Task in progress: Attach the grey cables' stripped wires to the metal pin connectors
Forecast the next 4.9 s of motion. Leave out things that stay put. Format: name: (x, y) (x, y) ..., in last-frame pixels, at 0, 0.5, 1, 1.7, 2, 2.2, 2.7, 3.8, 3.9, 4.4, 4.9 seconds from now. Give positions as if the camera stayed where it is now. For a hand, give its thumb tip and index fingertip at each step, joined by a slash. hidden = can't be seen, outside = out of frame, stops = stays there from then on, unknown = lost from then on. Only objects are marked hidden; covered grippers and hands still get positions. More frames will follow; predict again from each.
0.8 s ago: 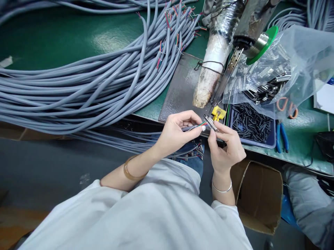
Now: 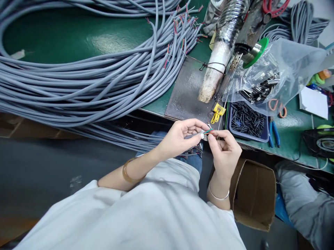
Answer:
grey cable with metal pin connector: (206, 132) (204, 136) (201, 127) (204, 120) (204, 116) (205, 112) stops
thin solder wire: (221, 117) (220, 116) (220, 119) (222, 103) (223, 101) (224, 99) (223, 99) (222, 101) (223, 100) stops
left hand: (205, 139)/(210, 132) (204, 141)/(213, 133) (205, 131)/(202, 130) (208, 126)/(202, 126) (206, 119)/(201, 118) (205, 116)/(201, 116) (205, 114)/(202, 115) (207, 118)/(201, 118) (207, 118)/(201, 118) (207, 114)/(202, 115) (205, 115)/(202, 116)
right hand: (210, 135)/(209, 135) (209, 133)/(208, 136) (217, 136)/(215, 140) (211, 129)/(213, 128) (212, 125)/(214, 125) (213, 123)/(215, 123) (216, 120)/(217, 120) (217, 128)/(219, 127) (214, 126)/(216, 127) (214, 123)/(216, 124) (214, 122)/(215, 124)

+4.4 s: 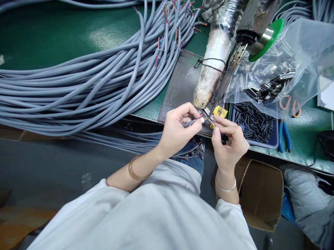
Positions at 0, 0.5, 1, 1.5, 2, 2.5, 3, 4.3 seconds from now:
grey cable with metal pin connector: (203, 117) (203, 117) (204, 117) (204, 117) (205, 123) (204, 121) (205, 117) (207, 140)
thin solder wire: (224, 103) (225, 102) (227, 108) (229, 115) (231, 122) (227, 103) hidden (231, 112)
left hand: (204, 120)/(199, 122) (203, 121)/(198, 122) (203, 121)/(199, 123) (203, 120)/(198, 122) (203, 128)/(199, 129) (203, 125)/(200, 126) (203, 121)/(200, 123) (207, 143)/(200, 139)
right hand: (213, 130)/(215, 132) (213, 129)/(214, 132) (213, 129)/(213, 130) (213, 127)/(212, 129) (243, 143)/(249, 139) (213, 133)/(213, 134) (213, 128)/(212, 130) (211, 147)/(215, 151)

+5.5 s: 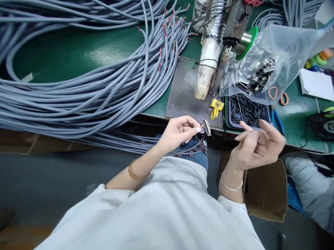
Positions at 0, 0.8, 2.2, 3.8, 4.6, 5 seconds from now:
grey cable with metal pin connector: (203, 128) (204, 112) (204, 107) (200, 145) (207, 129) (206, 129)
thin solder wire: (240, 110) (222, 95) hidden (253, 114) (244, 97) (237, 107)
left hand: (202, 129)/(198, 129) (204, 115)/(201, 116) (202, 112)/(203, 115) (191, 155)/(204, 153) (202, 131)/(201, 128) (207, 130)/(205, 129)
right hand: (247, 130)/(254, 122) (211, 122)/(211, 124) (211, 115)/(210, 117) (261, 132)/(249, 132) (246, 109)/(249, 108) (238, 123)/(237, 124)

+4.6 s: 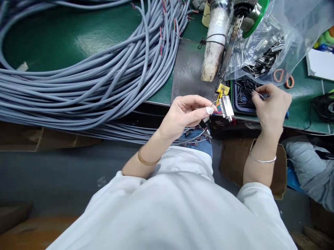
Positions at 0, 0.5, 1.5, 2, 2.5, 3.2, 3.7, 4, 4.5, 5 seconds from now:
grey cable with metal pin connector: (219, 109) (215, 113) (216, 115) (213, 114) (211, 113) (208, 112) (207, 105) (208, 98) (211, 91) (212, 89)
thin solder wire: (250, 81) (246, 88) (234, 85) (225, 88) (224, 88) (226, 88) (226, 87) (229, 79) (227, 76) hidden
left hand: (215, 111)/(212, 110) (215, 114)/(213, 114) (215, 119)/(216, 119) (214, 117)/(212, 116) (215, 121)/(211, 121) (212, 117)/(207, 118) (209, 109)/(202, 109) (211, 102)/(204, 103) (214, 94)/(208, 97) (214, 93)/(207, 96)
right hand: (252, 93)/(254, 92) (247, 105)/(246, 106) (223, 112)/(223, 120) (218, 114)/(219, 108) (220, 110)/(215, 106) (212, 116)/(214, 121) (225, 110)/(228, 110) (219, 105)/(222, 109) (220, 99)/(223, 102) (219, 97)/(219, 98)

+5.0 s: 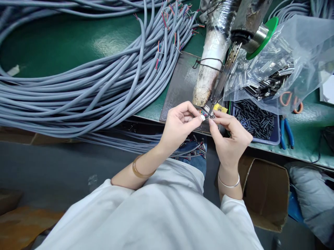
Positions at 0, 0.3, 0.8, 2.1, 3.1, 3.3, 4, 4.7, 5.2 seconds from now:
grey cable with metal pin connector: (204, 113) (203, 115) (202, 115) (195, 157) hidden hidden hidden hidden hidden
grey cable with stripped wires: hidden hidden hidden hidden (68, 64) hidden (166, 113) (158, 119) (203, 135)
metal pin connector: hidden hidden hidden hidden hidden hidden hidden (259, 92) (220, 137)
thin solder wire: hidden hidden hidden (268, 136) (235, 137) (263, 127) hidden hidden hidden
left hand: (206, 117)/(197, 120) (206, 119)/(197, 121) (206, 120)/(197, 121) (195, 159)/(195, 162) (94, 90)/(86, 82) unknown
right hand: (211, 122)/(211, 124) (210, 123)/(211, 126) (210, 124)/(211, 127) (266, 178)/(292, 176) (219, 164)/(223, 174) (244, 151)/(248, 156) (268, 100)/(263, 99) (265, 96)/(267, 97) (223, 134)/(229, 136)

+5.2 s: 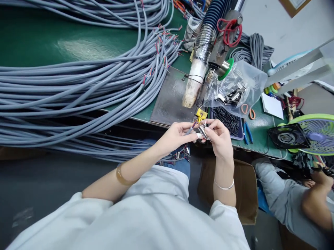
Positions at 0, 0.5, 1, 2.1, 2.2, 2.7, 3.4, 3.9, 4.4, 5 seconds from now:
grey cable with stripped wires: (190, 131) (180, 126) (176, 125) (186, 129) (187, 131) (186, 131) (178, 128) (185, 129) (184, 121) (185, 118)
metal pin connector: (203, 131) (192, 131) (190, 130) (199, 125) (199, 124) (198, 125) (198, 127) (197, 127) (196, 121) (197, 118)
thin solder wire: hidden (230, 123) (226, 120) (226, 115) stops
left hand: (204, 137)/(203, 131) (193, 132)/(191, 127) (188, 131)/(186, 127) (192, 131)/(190, 128) (194, 133)/(191, 130) (193, 132)/(192, 131) (185, 130)/(179, 129) (193, 129)/(186, 130) (191, 122)/(184, 123) (193, 119)/(186, 119)
right hand: (205, 128)/(209, 131) (257, 147)/(253, 145) (212, 146)/(216, 138) (201, 134)/(200, 132) (199, 133)/(198, 130) (197, 134)/(197, 135) (196, 137)/(195, 136) (201, 134)/(203, 135) (197, 132)/(197, 133) (197, 128)/(197, 130)

